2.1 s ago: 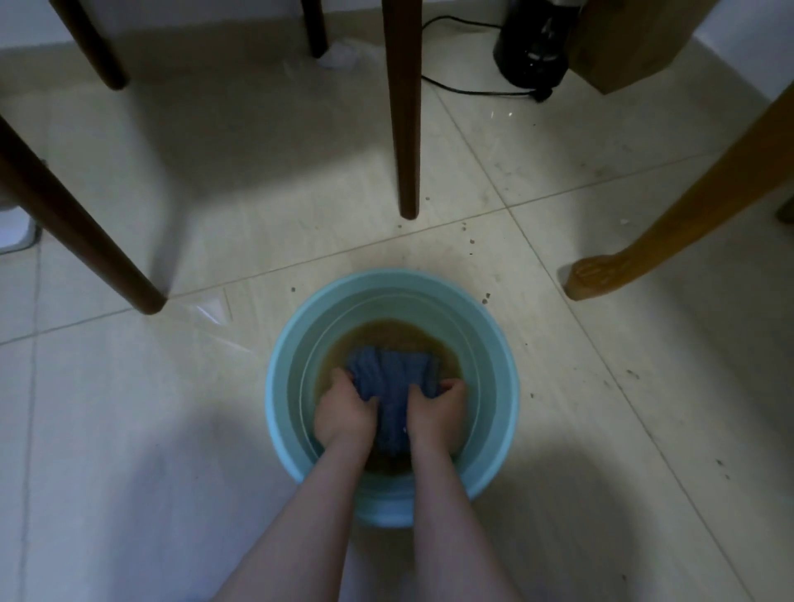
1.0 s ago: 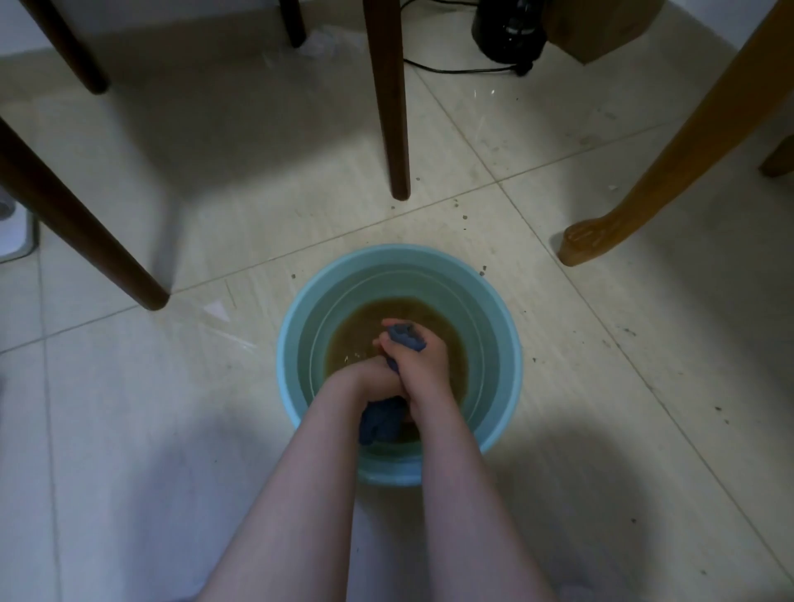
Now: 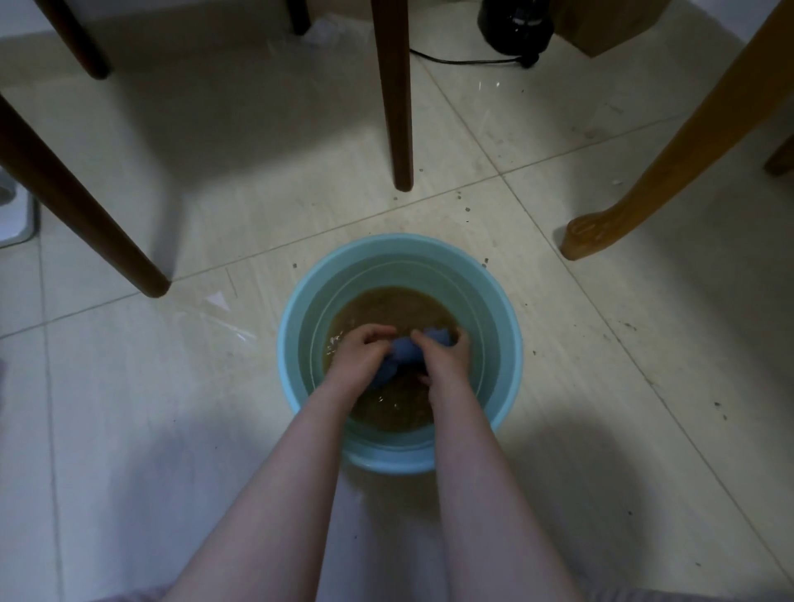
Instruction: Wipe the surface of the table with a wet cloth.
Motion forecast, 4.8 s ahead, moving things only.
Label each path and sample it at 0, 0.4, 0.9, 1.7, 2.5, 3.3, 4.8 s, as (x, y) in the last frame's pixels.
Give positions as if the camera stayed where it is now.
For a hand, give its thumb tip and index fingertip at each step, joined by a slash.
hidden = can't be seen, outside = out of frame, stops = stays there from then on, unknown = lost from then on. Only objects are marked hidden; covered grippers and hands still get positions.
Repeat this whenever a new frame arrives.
blue cloth: (406, 351) (411, 367) (384, 341) (372, 364) (391, 343) (388, 355) (408, 343)
left hand: (391, 350)/(399, 331) (409, 368)/(403, 360) (354, 335)/(339, 322) (362, 308)/(384, 326) (372, 341)/(364, 344) (401, 308)/(413, 314) (430, 358)/(430, 355)
right hand: (402, 328)/(438, 332) (413, 356)/(434, 324) (368, 368)/(376, 328) (359, 325)/(365, 347) (391, 378)/(405, 329) (399, 300)/(400, 331) (416, 304)/(422, 278)

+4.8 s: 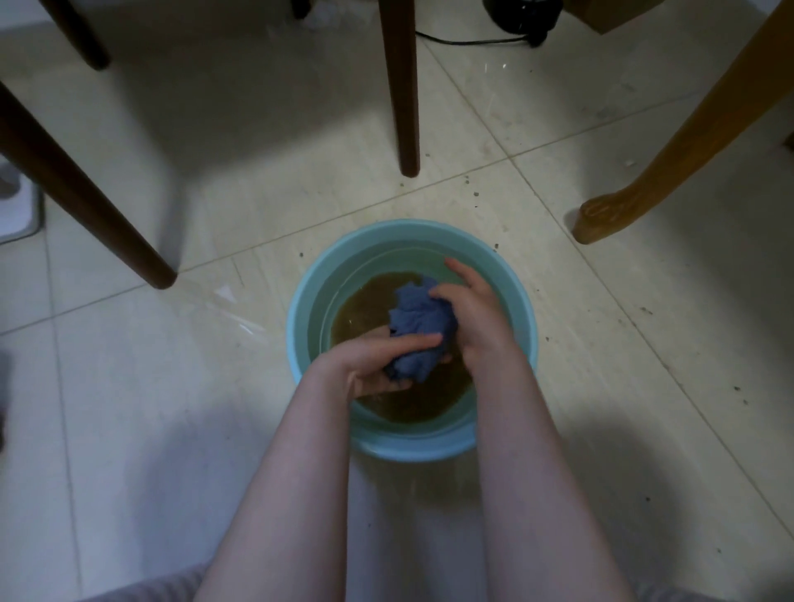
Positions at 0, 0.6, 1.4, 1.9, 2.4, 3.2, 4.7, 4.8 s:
blue cloth: (419, 329) (410, 345) (421, 354) (422, 332) (437, 339) (434, 317) (428, 284) (438, 283)
left hand: (443, 344)/(443, 340) (423, 382)/(421, 367) (433, 372)/(435, 383) (433, 387)/(450, 394) (430, 339)/(437, 352) (437, 364)/(433, 362) (421, 287)/(409, 268) (438, 281)/(425, 260)
right hand: (427, 289)/(433, 263) (421, 295)/(424, 287) (435, 298)/(424, 268) (397, 321)/(404, 286) (450, 273)/(448, 309) (427, 267)/(422, 266) (443, 277)/(448, 269) (454, 265)/(461, 250)

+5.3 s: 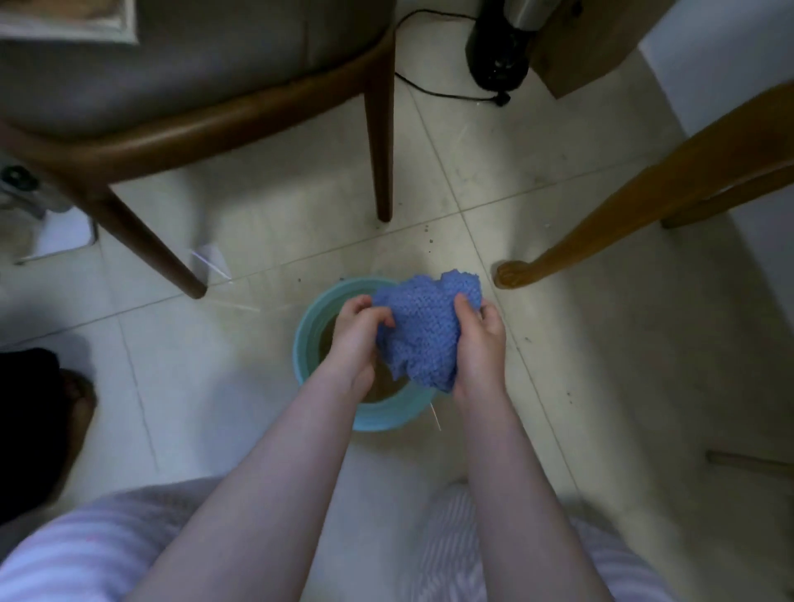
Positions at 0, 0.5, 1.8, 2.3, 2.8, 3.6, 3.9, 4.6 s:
blue cloth: (424, 328) hidden outside outside outside outside outside outside
left hand: (397, 326)/(391, 306) (623, 235)/(666, 165) unknown

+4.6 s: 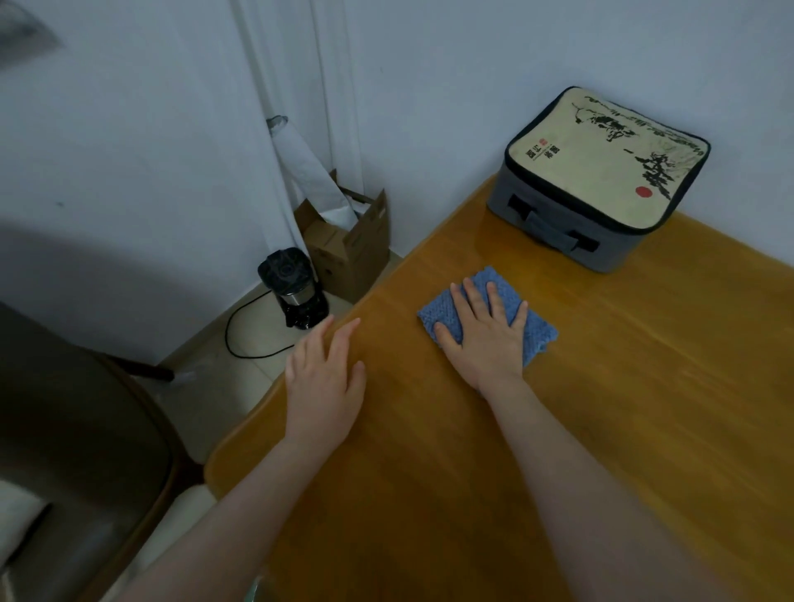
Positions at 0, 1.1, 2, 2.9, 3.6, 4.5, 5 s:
blue cloth: (486, 324) (303, 480) (419, 529) (562, 316) (623, 340) outside outside
left hand: (359, 359)/(352, 317) (203, 533)/(198, 477) (322, 555)/(317, 491) (498, 371)/(486, 321) (510, 386)/(502, 340) (386, 544)/(387, 485) outside/(400, 538)
right hand: (438, 318)/(457, 281) (242, 509)/(262, 437) (354, 539)/(381, 465) (515, 308)/(532, 273) (574, 328)/(590, 292) outside/(430, 533) outside/(433, 600)

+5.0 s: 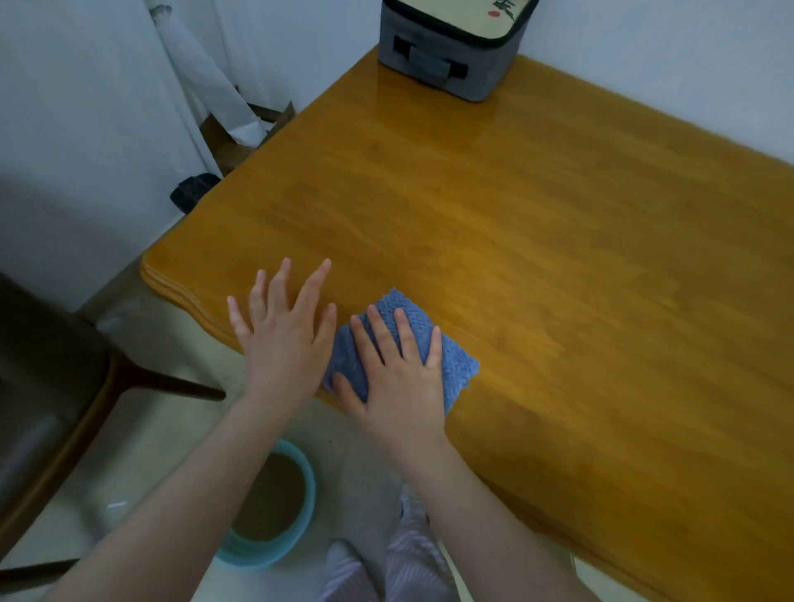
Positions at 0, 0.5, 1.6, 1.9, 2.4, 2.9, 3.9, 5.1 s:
blue cloth: (399, 357) (462, 290) (552, 104) (551, 85) (603, 105) (589, 146) (516, 351) (598, 362)
left hand: (328, 302)/(321, 257) (379, 271)/(377, 228) (501, 131)/(505, 100) (517, 125)/(521, 93) (536, 137)/(538, 106) (503, 174)/(505, 138) (450, 331)/(442, 281) (536, 322)/(539, 269)
right hand: (337, 370)/(360, 322) (409, 287)/(431, 248) (523, 91)/(532, 74) (524, 77)/(529, 59) (576, 97)/(579, 79) (559, 141)/(558, 118) (468, 365)/(472, 313) (543, 352)/(557, 309)

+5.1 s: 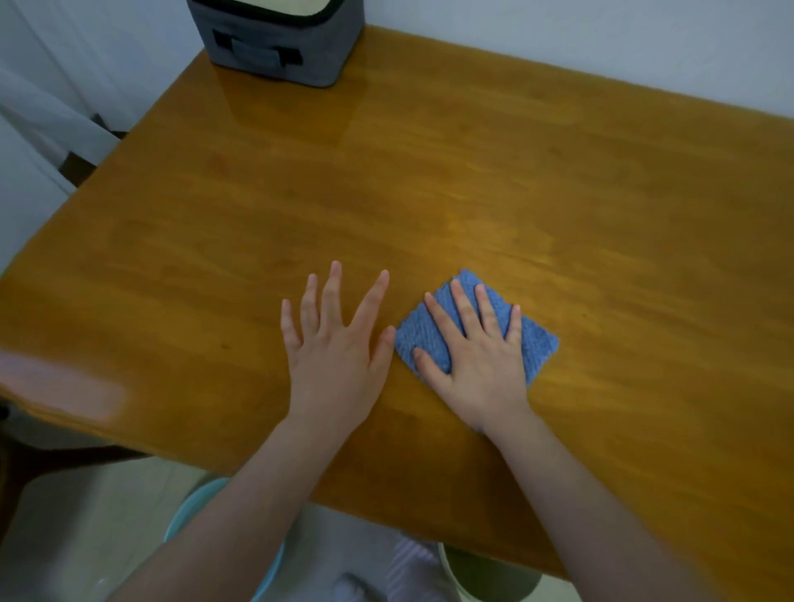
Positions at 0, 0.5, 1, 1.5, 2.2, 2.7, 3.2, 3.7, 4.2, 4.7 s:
blue cloth: (476, 343) (499, 202) (512, 105) (515, 78) (568, 110) (556, 182) (543, 272) (530, 415) (539, 460) (620, 486)
left hand: (390, 322)/(381, 265) (432, 212)/(430, 162) (462, 141)/(466, 96) (497, 134)/(498, 92) (502, 164)/(498, 127) (498, 225)/(492, 183) (468, 316)/(459, 264) (467, 435)/(452, 377) (472, 463)/(447, 412) (543, 464)/(505, 414)
right hand: (417, 346)/(431, 295) (452, 199)/(466, 165) (477, 96)/(487, 73) (483, 74)/(489, 52) (534, 104)/(541, 80) (517, 177)/(522, 146) (500, 271)/(502, 230) (475, 437)/(473, 369) (485, 508)/(471, 436) (577, 530)/(553, 455)

